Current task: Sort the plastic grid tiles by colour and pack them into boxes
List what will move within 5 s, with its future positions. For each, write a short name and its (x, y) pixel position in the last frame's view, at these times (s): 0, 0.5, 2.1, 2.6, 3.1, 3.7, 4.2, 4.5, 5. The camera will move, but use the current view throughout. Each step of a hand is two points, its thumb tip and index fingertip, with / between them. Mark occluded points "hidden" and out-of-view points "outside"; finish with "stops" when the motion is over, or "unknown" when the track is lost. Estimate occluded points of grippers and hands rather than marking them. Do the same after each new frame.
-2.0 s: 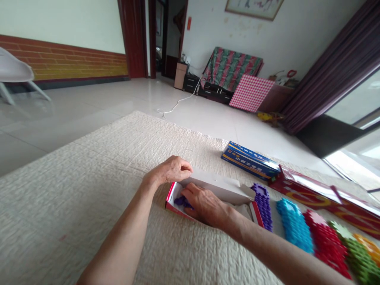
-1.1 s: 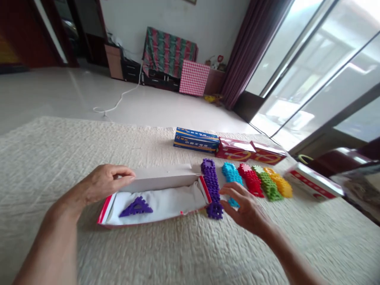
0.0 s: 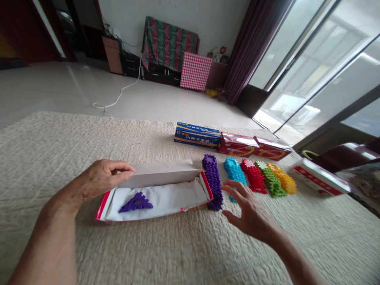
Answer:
purple square window tile: hidden (216, 203) (161, 199) stops
dark purple square frame tile: hidden hidden hidden hidden (216, 205) (216, 207) (212, 224) (220, 201) (181, 193)
right hand: (226, 207)/(221, 189) (216, 208)/(212, 191) (165, 207)/(155, 198) (226, 182)/(221, 181) (218, 210)/(216, 194) (224, 207)/(222, 206) (219, 237)/(210, 220) (223, 212)/(219, 192) (186, 198)/(182, 192)

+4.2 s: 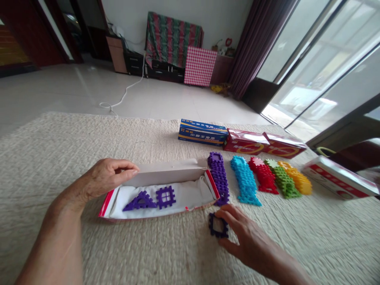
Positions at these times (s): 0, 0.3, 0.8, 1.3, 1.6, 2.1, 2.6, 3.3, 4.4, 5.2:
dark purple square frame tile: (218, 225) (227, 201) (185, 192) (187, 192) (181, 197) hidden hidden (188, 192) (188, 192) hidden
purple square tile with round hole: hidden hidden hidden hidden hidden hidden hidden hidden (223, 199) (184, 191)
right hand: (226, 238)/(216, 220) (231, 213)/(225, 192) (191, 197)/(186, 192) (191, 196)/(187, 192) (176, 199)/(173, 194) (170, 207)/(172, 194) (171, 207)/(172, 193) (202, 171)/(200, 172) (225, 204)/(221, 189) (191, 199)/(185, 185)

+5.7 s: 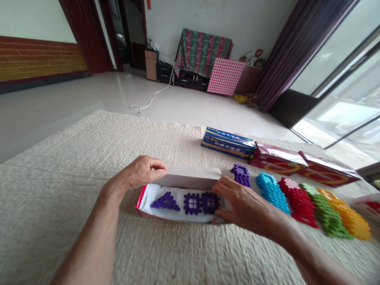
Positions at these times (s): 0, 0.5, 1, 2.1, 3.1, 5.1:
purple triangular tile: (166, 202) (166, 202) (166, 202) (166, 202) (164, 205) (151, 202)
right hand: (220, 207)/(215, 198) (207, 211)/(203, 196) (200, 208)/(199, 198) (179, 197)/(178, 195) (169, 211)/(167, 202) (157, 199)/(162, 200)

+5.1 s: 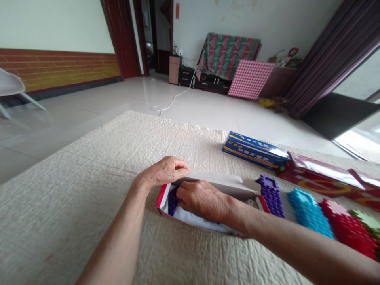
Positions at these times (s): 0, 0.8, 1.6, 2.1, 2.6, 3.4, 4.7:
purple square window tile: hidden hidden (279, 234) (295, 208) (193, 210) (193, 206) (193, 206)
right hand: (179, 199)/(183, 201) (272, 190)/(272, 193) (284, 241)/(280, 226) (308, 221)/(305, 210) (205, 203)/(197, 204) (278, 197)/(271, 195) (258, 200)/(255, 196)

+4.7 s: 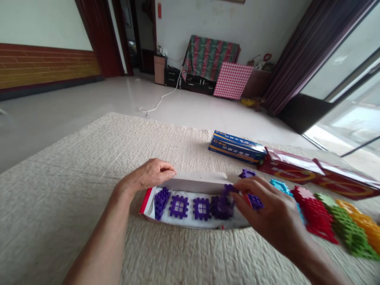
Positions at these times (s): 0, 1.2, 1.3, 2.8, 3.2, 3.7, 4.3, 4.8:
purple square window tile: (230, 192) (181, 204) stops
purple square window tile: hidden hidden hidden (259, 213) (259, 212) (276, 201) (206, 210) (205, 204)
left hand: (172, 174)/(174, 178) (175, 177)/(187, 177) (176, 177)/(190, 177) (164, 183)/(185, 182) stops
right hand: (238, 193)/(236, 190) (277, 203)/(274, 198) (279, 206)/(277, 201) (263, 213)/(258, 201) (268, 214)/(263, 208) (290, 209)/(287, 200) (220, 205)/(213, 206) (267, 200)/(261, 200)

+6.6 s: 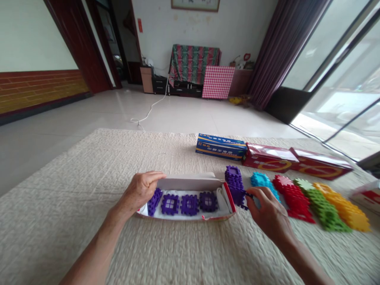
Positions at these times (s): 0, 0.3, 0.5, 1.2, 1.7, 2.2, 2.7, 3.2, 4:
dark purple square frame tile: (240, 196) (236, 183) (218, 192) (208, 199) (208, 199) (208, 199) (208, 199) (208, 199) hidden
solid purple square tile: hidden hidden hidden hidden (237, 196) (239, 196) (238, 221) (240, 223) (175, 196)
right hand: (249, 197)/(248, 193) (245, 187)/(244, 183) (220, 185)/(215, 183) (217, 184)/(214, 185) (248, 190)/(242, 189) (243, 195)/(238, 192) (247, 212)/(243, 216) (248, 230)/(237, 216) (180, 204)/(174, 195)

